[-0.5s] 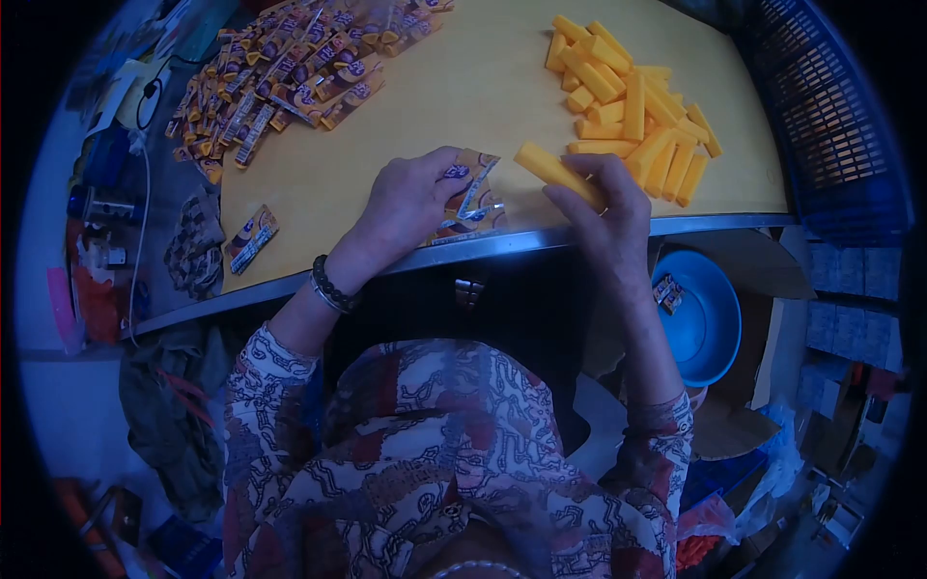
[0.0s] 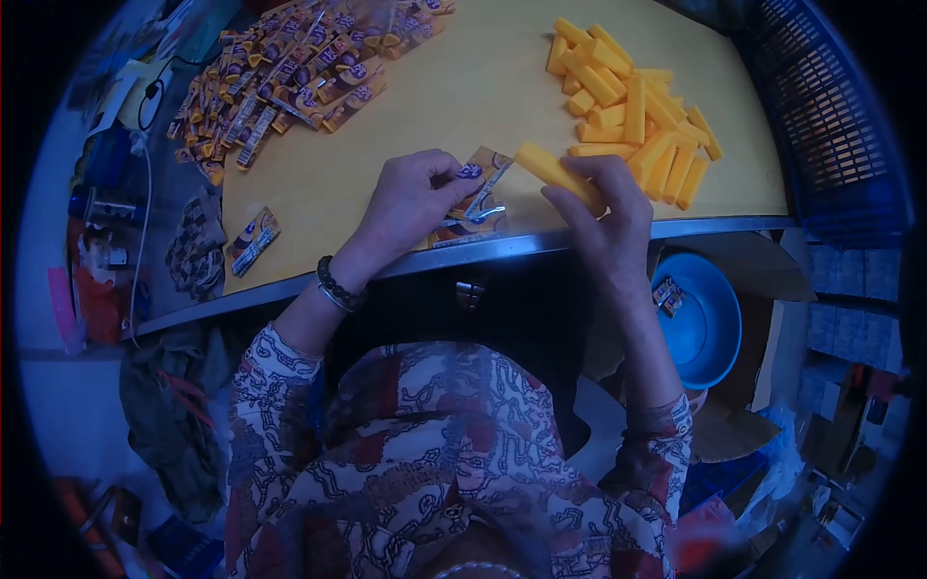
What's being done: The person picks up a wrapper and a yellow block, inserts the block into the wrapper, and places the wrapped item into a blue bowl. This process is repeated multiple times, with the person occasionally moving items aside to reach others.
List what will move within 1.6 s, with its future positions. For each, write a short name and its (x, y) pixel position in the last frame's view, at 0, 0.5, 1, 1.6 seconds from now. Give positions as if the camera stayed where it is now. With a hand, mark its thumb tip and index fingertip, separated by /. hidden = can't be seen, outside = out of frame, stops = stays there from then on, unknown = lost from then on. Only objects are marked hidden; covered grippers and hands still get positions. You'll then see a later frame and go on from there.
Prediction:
yellow block: (559, 177) (545, 183) (546, 204) (517, 191)
orange and purple printed wrapper: (469, 172) (471, 180) (494, 200) (491, 199)
left hand: (477, 186)/(467, 192) (473, 190)/(452, 188) (489, 206)/(491, 186) (494, 204)/(505, 182)
right hand: (551, 191)/(569, 167) (538, 198)/(555, 173) (526, 218)/(541, 191) (532, 213)/(561, 171)

